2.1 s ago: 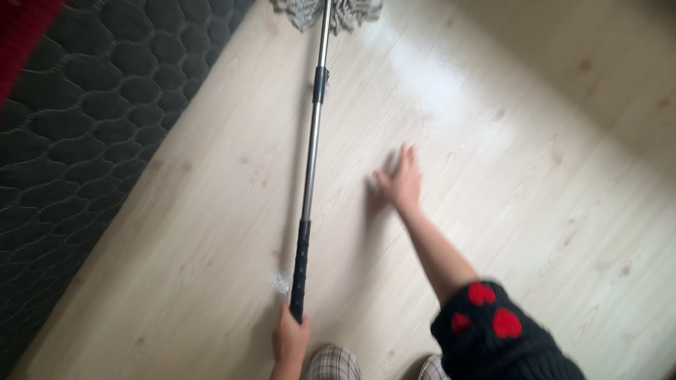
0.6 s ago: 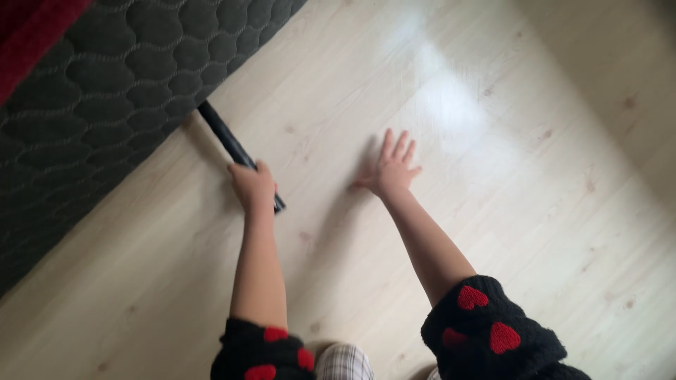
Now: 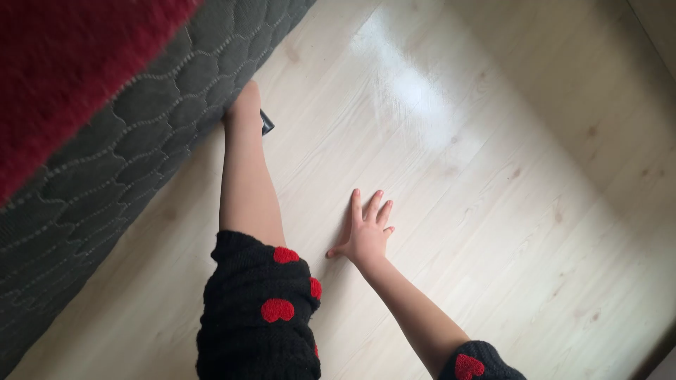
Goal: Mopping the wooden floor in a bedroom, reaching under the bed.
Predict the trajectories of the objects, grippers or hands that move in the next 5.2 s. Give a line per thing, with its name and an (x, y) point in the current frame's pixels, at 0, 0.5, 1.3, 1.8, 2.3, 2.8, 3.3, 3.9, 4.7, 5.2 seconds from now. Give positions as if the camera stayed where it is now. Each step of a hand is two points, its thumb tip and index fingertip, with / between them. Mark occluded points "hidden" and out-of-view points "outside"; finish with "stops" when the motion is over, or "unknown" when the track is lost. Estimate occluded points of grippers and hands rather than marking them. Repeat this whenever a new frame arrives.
spin mop with metal pole and black grip: (266, 123) (221, 202) (142, 339) (146, 269) (268, 207) (71, 352) outside (192, 346) outside outside
left hand: (242, 99)/(236, 98) (199, 123)/(190, 124) (85, 305)/(92, 311) (175, 253)/(175, 258) (314, 266)/(304, 279) (96, 349)/(94, 374) outside (325, 346)/(326, 344) (316, 377)/(291, 368) outside
right hand: (330, 262)/(360, 191) (332, 256)/(361, 186) (352, 264)/(379, 194) (348, 267)/(376, 196) (350, 264)/(375, 192) (362, 251)/(389, 183) (365, 248)/(394, 179) (317, 308)/(324, 268) outside outside

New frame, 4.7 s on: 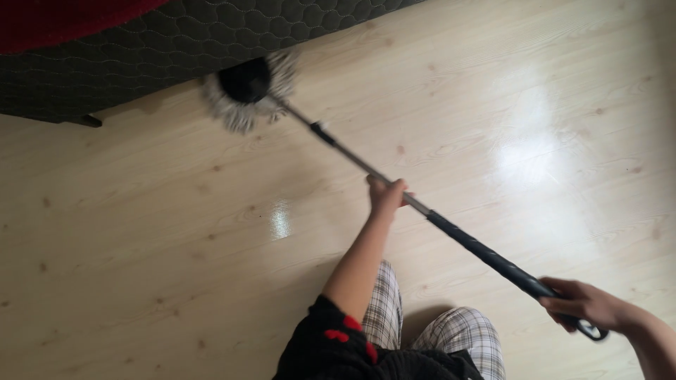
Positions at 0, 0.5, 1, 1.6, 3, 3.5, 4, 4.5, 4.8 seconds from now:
spin mop with metal pole and black grip: (370, 170) (263, 187) (435, 115) (602, 57) (377, 175) (377, 208) (378, 206) (389, 221) (393, 232)
left hand: (402, 182)/(383, 175) (291, 192)/(277, 193) (450, 132)/(425, 125) (568, 121)/(580, 67) (426, 217)/(402, 205) (408, 221)/(399, 219) (410, 217)/(400, 215) (419, 229)/(408, 224) (430, 243)/(420, 238)
right hand: (534, 297)/(533, 290) (431, 264)/(423, 268) (506, 284)/(488, 287) (550, 169)/(533, 174) (486, 325)/(478, 337) (610, 305)/(608, 310) (557, 280)/(555, 264) (506, 300)/(520, 297) (530, 307)/(538, 306)

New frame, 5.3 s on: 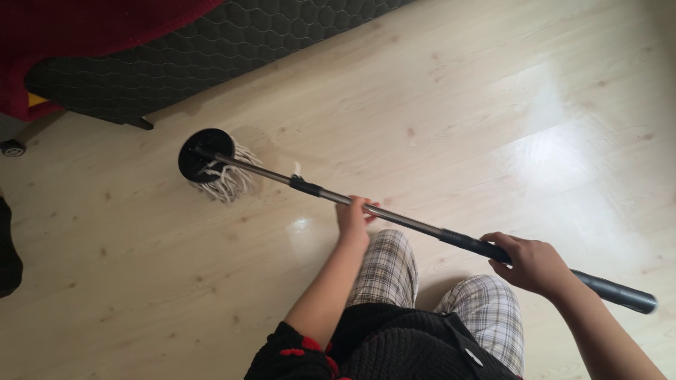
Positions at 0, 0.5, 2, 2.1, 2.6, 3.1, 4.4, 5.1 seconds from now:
spin mop with metal pole and black grip: (354, 204) (303, 193) (252, 120) (262, 112) (292, 93) (363, 60) (453, 120) (523, 153)
left hand: (363, 200)/(356, 198) (294, 181)/(287, 179) (292, 160)/(276, 158) (291, 140)/(275, 137) (291, 79)/(278, 79) (358, 22)/(348, 18) (357, 232)/(352, 210) (405, 209)/(394, 204)
right hand: (490, 262)/(488, 239) (468, 288)/(460, 275) (404, 165)/(420, 125) (411, 151)/(435, 105) (396, 148)/(441, 108) (393, 148)/(438, 111) (463, 152)/(453, 158) (473, 167)/(476, 158)

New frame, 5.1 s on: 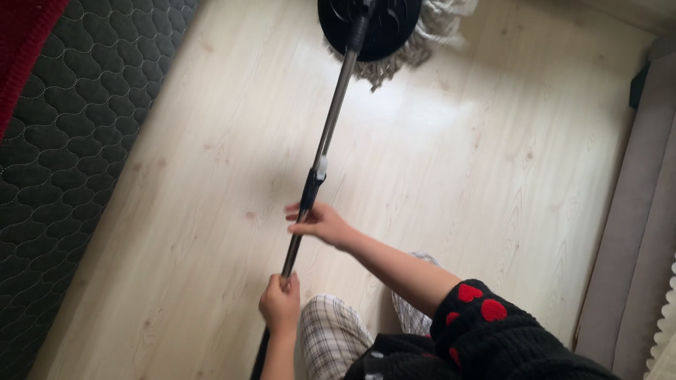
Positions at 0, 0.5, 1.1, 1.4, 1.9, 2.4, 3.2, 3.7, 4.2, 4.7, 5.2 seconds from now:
spin mop with metal pole and black grip: (321, 164) (337, 193) (322, 181) (294, 170) (231, 235) (218, 211) (216, 193) (189, 176) (176, 136) (218, 83) (225, 78)
left hand: (297, 275)/(286, 280) (304, 296)/(298, 312) (298, 278)/(295, 294) (290, 259)/(296, 272) (257, 276)/(266, 280) (231, 205)/(240, 210) (275, 228)/(271, 230) (254, 211)/(244, 215) (202, 149)/(187, 152) (211, 81)/(193, 79) (246, 143)/(231, 142)
right hand: (292, 220)/(290, 207) (333, 187)/(329, 195) (310, 168)/(314, 176) (287, 182)/(297, 158) (286, 256)/(287, 246) (324, 312)/(315, 300) (319, 269)/(308, 249) (302, 198)/(293, 155) (291, 175)/(287, 123) (298, 177)/(294, 128) (297, 175)/(292, 125)

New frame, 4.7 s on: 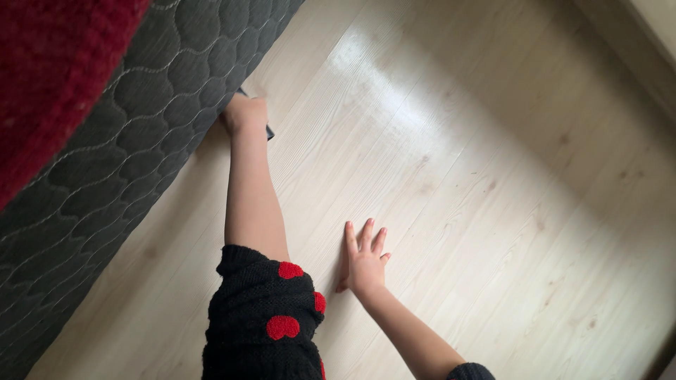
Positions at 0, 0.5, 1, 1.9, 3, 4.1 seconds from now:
spin mop with metal pole and black grip: (259, 118) (274, 124) (297, 219) (244, 91) (274, 106) (308, 31)
left hand: (250, 115)/(223, 102) (282, 229)/(260, 216) outside (250, 92)/(226, 79) (305, 128)/(283, 122) outside
right hand: (341, 294)/(351, 221) (343, 295)/(352, 221) (347, 283)/(361, 216) (346, 242)/(406, 188) (353, 207)/(390, 168) (328, 138)/(350, 101)

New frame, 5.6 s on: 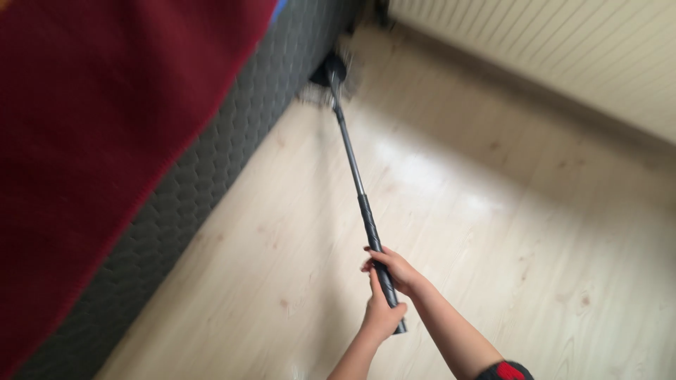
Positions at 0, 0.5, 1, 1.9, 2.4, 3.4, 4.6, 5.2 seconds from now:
spin mop with metal pole and black grip: (354, 169) (419, 172) (382, 180) (369, 91) (413, 152) outside outside outside
left hand: (402, 304)/(369, 265) (427, 264)/(417, 264) (396, 259)/(362, 232) (414, 170)/(374, 148) (450, 261)/(403, 225) (398, 370)/(397, 374) outside outside
right hand: (370, 247)/(363, 247) (465, 271)/(446, 285) (402, 277)/(392, 297) (422, 177)/(407, 193) (458, 294)/(443, 319) outside outside outside

